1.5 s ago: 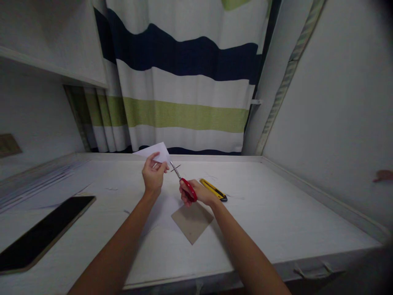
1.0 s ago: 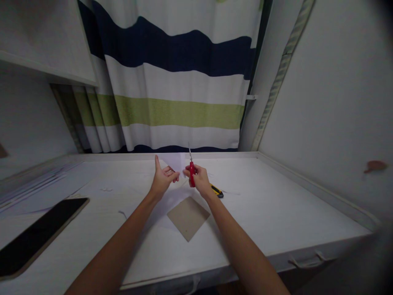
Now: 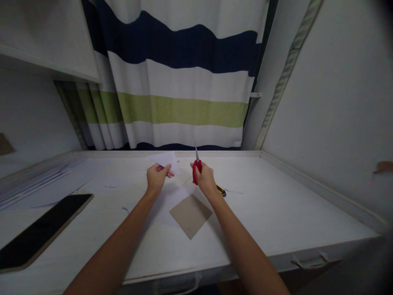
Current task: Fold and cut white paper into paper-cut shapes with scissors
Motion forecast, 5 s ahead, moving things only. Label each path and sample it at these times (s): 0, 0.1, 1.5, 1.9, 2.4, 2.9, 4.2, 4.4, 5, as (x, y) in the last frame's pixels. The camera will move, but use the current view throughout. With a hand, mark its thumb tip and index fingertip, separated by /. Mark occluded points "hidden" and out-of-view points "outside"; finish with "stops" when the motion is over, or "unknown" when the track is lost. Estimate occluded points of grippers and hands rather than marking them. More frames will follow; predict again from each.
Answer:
red-handled scissors: (197, 166) (192, 168) (185, 174) (187, 182) (188, 183) (186, 180) stops
left hand: (173, 166)/(170, 166) (172, 165)/(170, 166) (169, 165)/(169, 169) (169, 164)/(168, 168) (171, 164)/(169, 169) (176, 165)/(174, 171) stops
right hand: (192, 165)/(193, 168) (191, 169)/(191, 168) (176, 179)/(180, 180) (187, 172)/(181, 191) (185, 173)/(180, 193) (185, 170)/(177, 186) stops

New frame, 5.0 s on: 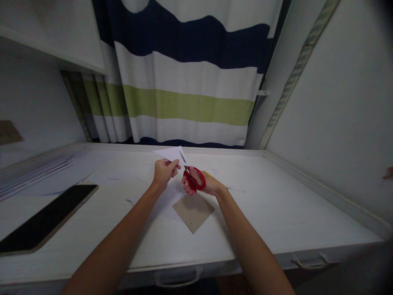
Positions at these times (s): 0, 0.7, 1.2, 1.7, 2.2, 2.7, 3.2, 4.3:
folded white paper: (173, 155) (171, 155) (170, 157) (169, 155) (169, 155) (168, 155) (161, 155) (168, 159)
left hand: (180, 160)/(179, 168) (178, 160)/(177, 167) (176, 157)/(173, 164) (175, 156)/(172, 164) (174, 156)/(173, 164) (174, 157)/(173, 164) (168, 156)/(165, 162) (173, 160)/(169, 166)
right hand: (191, 166)/(182, 183) (188, 169)/(185, 183) (183, 174)/(181, 183) (181, 174)/(180, 182) (183, 171)/(182, 183) (181, 172)/(183, 184) (184, 176)/(187, 180) (181, 181)/(192, 170)

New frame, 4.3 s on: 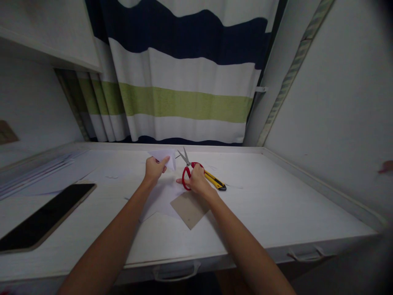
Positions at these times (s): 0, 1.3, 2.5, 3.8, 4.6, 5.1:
red-handled scissors: (189, 170) (186, 171) (186, 172) (193, 174) (198, 181) (198, 181)
folded white paper: (165, 157) (172, 158) (172, 159) (170, 164) (180, 161) (185, 164)
left hand: (170, 158)/(166, 164) (180, 159)/(173, 165) (181, 161)/(175, 165) (177, 162)/(174, 164) (179, 162)/(179, 153) (188, 172)/(189, 162)
right hand: (179, 179)/(190, 168) (187, 161)/(176, 178) (188, 161)/(181, 178) (191, 174)/(195, 176) (189, 159)/(184, 168) (192, 159)/(191, 167)

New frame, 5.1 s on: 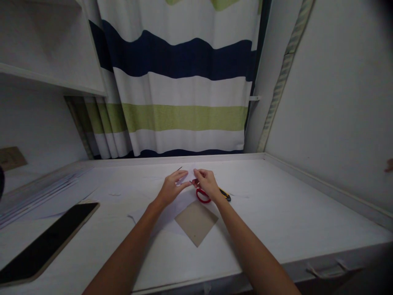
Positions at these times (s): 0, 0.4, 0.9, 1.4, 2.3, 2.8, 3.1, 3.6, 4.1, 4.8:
folded white paper: (188, 176) (188, 173) (187, 180) (189, 179) (191, 180) (190, 181) (189, 181) (189, 181) (188, 183) (186, 186)
left hand: (191, 184)/(191, 174) (186, 176)/(184, 166) (184, 176)/(185, 173) (189, 176)/(190, 175) (190, 179)/(189, 180) (187, 176)/(187, 180) (187, 177)/(186, 180) (187, 176)/(186, 182) (186, 178)/(184, 183) (184, 179)/(179, 185)
right hand: (194, 170)/(193, 179) (192, 173)/(191, 177) (195, 178)/(187, 174) (198, 176)/(189, 174) (193, 178)/(191, 177) (192, 177)/(193, 176) (192, 178)/(194, 177) (192, 178)/(194, 178) (192, 182)/(192, 180) (190, 185)/(191, 183)

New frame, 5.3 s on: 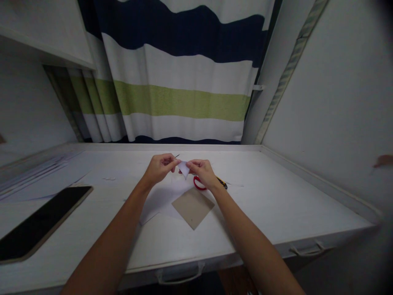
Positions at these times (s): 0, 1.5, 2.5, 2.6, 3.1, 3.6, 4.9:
folded white paper: (184, 169) (180, 166) (184, 180) (187, 177) (187, 176) (193, 171) (190, 166)
left hand: (181, 162)/(177, 168) (177, 161)/(173, 167) (186, 173)/(181, 180) (181, 170)/(177, 177) (193, 166)/(191, 176) (196, 169)/(187, 177) (190, 168)/(191, 164)
right hand: (187, 164)/(184, 167) (188, 171)/(188, 178) (193, 172)/(191, 175) (200, 169)/(198, 172) (194, 165)/(193, 170) (195, 162)/(195, 168) (196, 161)/(192, 163)

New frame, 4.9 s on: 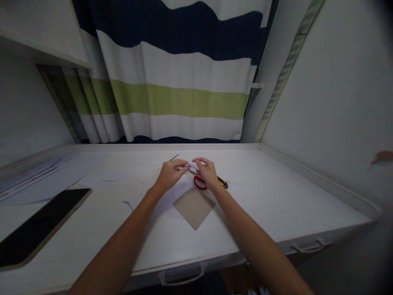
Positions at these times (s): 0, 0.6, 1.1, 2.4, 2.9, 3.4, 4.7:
folded white paper: (190, 166) (190, 166) (186, 162) (189, 164) (183, 165) (187, 200) (182, 183)
left hand: (191, 168)/(191, 163) (189, 170)/(191, 166) (188, 166)/(190, 166) (184, 162)/(183, 165) (176, 161)/(171, 147) (179, 198)/(183, 195) (180, 195)/(183, 192)
right hand: (197, 161)/(193, 163) (196, 160)/(193, 162) (188, 163)/(184, 166) (190, 163)/(188, 168) (186, 171)/(188, 177) (190, 195)/(196, 194) (183, 175)/(186, 177)

